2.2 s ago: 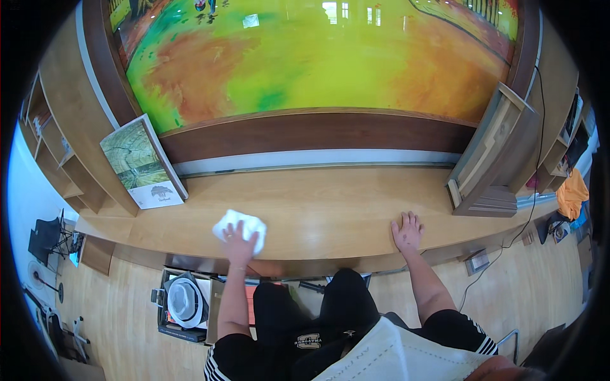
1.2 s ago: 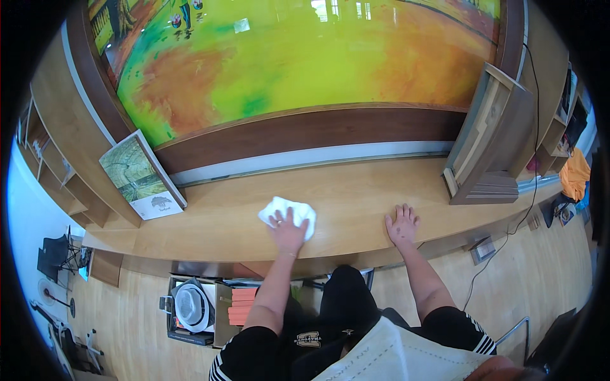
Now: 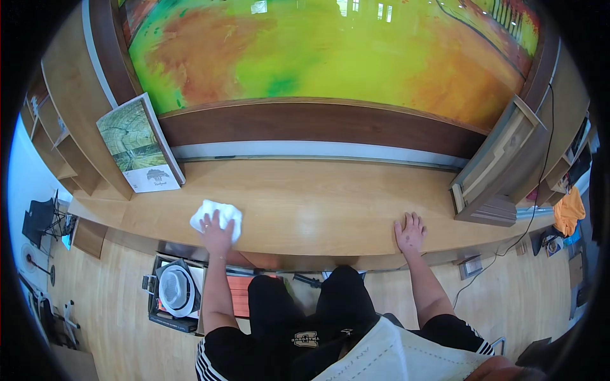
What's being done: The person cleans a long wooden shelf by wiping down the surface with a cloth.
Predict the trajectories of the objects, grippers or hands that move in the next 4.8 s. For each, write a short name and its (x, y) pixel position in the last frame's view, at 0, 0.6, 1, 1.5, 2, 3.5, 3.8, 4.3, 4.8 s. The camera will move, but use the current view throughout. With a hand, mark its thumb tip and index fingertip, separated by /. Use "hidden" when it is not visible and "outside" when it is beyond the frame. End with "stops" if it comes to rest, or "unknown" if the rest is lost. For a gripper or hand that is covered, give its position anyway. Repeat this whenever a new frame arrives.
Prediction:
white cleaning cloth: (216, 220) (263, 185) (347, 196) (297, 206) (202, 222) (234, 223) (234, 221) (336, 223) (327, 226)
left hand: (233, 223)/(216, 211) (280, 189)/(262, 178) (361, 207)/(348, 187) (312, 217)/(301, 199) (218, 220)/(200, 214) (253, 229)/(237, 214) (253, 224)/(233, 213) (344, 229)/(330, 210) (272, 221)/(257, 215)
right hand: (397, 223)/(408, 214) (395, 225)/(406, 215) (394, 225)/(406, 215) (395, 222)/(406, 212) (395, 224)/(406, 214) (395, 222)/(406, 212) (395, 222)/(406, 213) (395, 220)/(406, 211) (314, 235)/(321, 216)

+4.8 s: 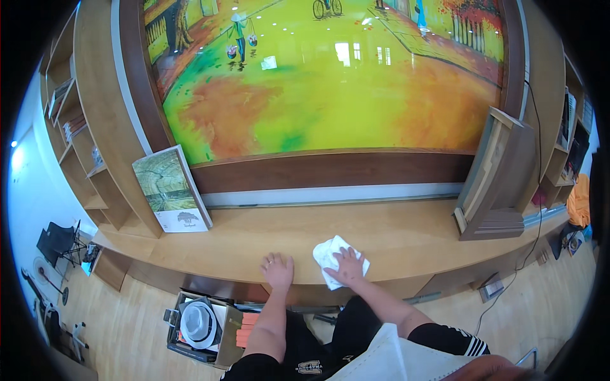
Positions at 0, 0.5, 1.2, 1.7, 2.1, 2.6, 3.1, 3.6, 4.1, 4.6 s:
white cleaning cloth: (340, 261) (383, 250) (410, 239) (304, 242) (353, 221) (438, 229) (429, 250) (424, 253) stops
left hand: (291, 259)/(277, 254) (291, 260)/(278, 254) (293, 258)/(279, 252) (293, 258)/(280, 253) (292, 260)/(279, 254) (291, 260)/(279, 253) (296, 257)/(286, 253) (343, 304)/(373, 306) (342, 341)/(362, 339) (339, 340)/(345, 336)
right hand: (328, 269)/(335, 253) (376, 255)/(379, 243) (397, 242)/(411, 230) (297, 251)/(298, 235) (348, 224)/(349, 213) (431, 229)/(437, 221) (426, 251)/(434, 242) (416, 255)/(424, 245) stops

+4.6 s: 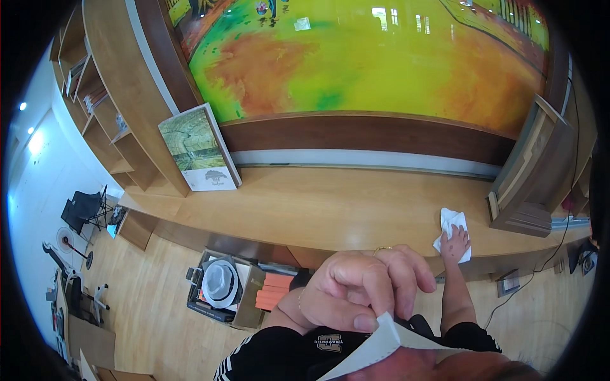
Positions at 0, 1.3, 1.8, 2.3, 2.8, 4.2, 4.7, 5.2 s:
white cleaning cloth: (453, 234) (454, 235) (425, 227) (367, 236) (469, 235) (398, 198) (372, 221) (468, 226)
left hand: (366, 329)/(374, 325) (374, 216)/(370, 203) (327, 218)/(311, 211) (323, 221)/(309, 212) (322, 220)/(307, 211) (334, 221)/(316, 213) (335, 219)/(317, 211) unknown
right hand: (445, 234)/(454, 226) (445, 234)/(455, 226) (413, 229)/(424, 217) (359, 242)/(363, 228) (459, 233)/(467, 225) (384, 197)/(392, 186) (367, 224)/(368, 213) (460, 224)/(466, 215)

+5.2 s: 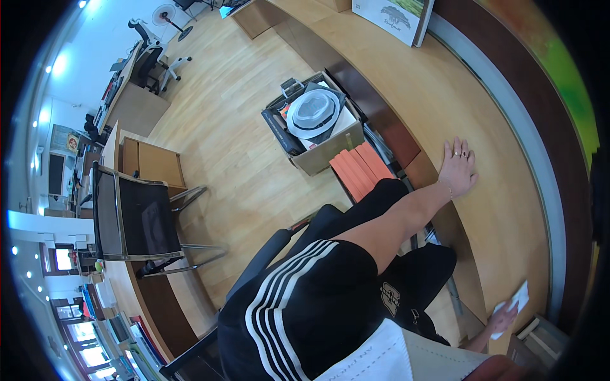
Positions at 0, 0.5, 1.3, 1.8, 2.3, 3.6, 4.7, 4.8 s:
white cleaning cloth: (510, 309) (513, 303) (478, 214) (502, 295) (509, 305) (502, 314) (501, 330) (501, 330)
right hand: (511, 299)/(518, 301) (515, 289)/(522, 294) (468, 211)/(480, 200) (498, 290)/(509, 286) (511, 292)/(518, 298) (498, 306)/(509, 306) (504, 321)/(509, 324) (504, 320)/(507, 324)

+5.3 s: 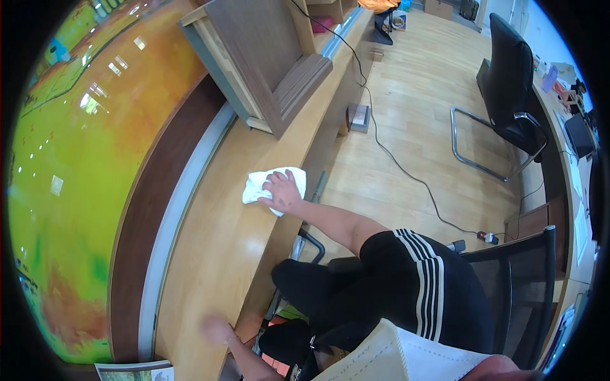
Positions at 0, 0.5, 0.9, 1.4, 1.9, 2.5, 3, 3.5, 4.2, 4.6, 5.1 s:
white cleaning cloth: (274, 189) (272, 190) (272, 189) (274, 188) (272, 184) (268, 173) (260, 154) (244, 178) (251, 210) stops
left hand: (208, 312)/(199, 321) (207, 313)/(198, 321) (207, 314)/(198, 321) (209, 313)/(199, 321) (210, 313)/(200, 320) (211, 314)/(201, 321) (215, 317)/(205, 324) (213, 315)/(203, 322) (236, 304)/(237, 308) (237, 300)/(237, 307) (223, 305)/(216, 307)
right hand: (262, 198)/(265, 187) (262, 200)/(264, 190) (263, 200)/(264, 190) (263, 199)/(264, 188) (262, 197)/(260, 182) (257, 184)/(256, 169) (249, 163)/(250, 149) (234, 189)/(232, 176) (245, 225)/(239, 212) stops

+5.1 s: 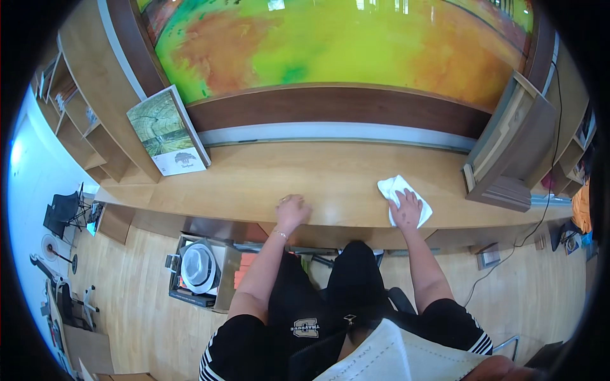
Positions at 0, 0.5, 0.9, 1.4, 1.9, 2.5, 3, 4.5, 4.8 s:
white cleaning cloth: (404, 200) (404, 196) (367, 193) (365, 206) (443, 193) (330, 204) (411, 205) (431, 206) (445, 201)
left hand: (309, 205)/(301, 198) (286, 197)/(273, 192) (287, 198)/(274, 193) (288, 196)/(278, 193) unknown
right hand: (391, 202)/(397, 192) (389, 198)/(397, 187) (353, 197)/(360, 185) (353, 212)/(353, 200) (427, 189)/(441, 181) (320, 210)/(323, 195) (402, 208)/(408, 193) (420, 210)/(427, 197) (431, 194)/(445, 189)

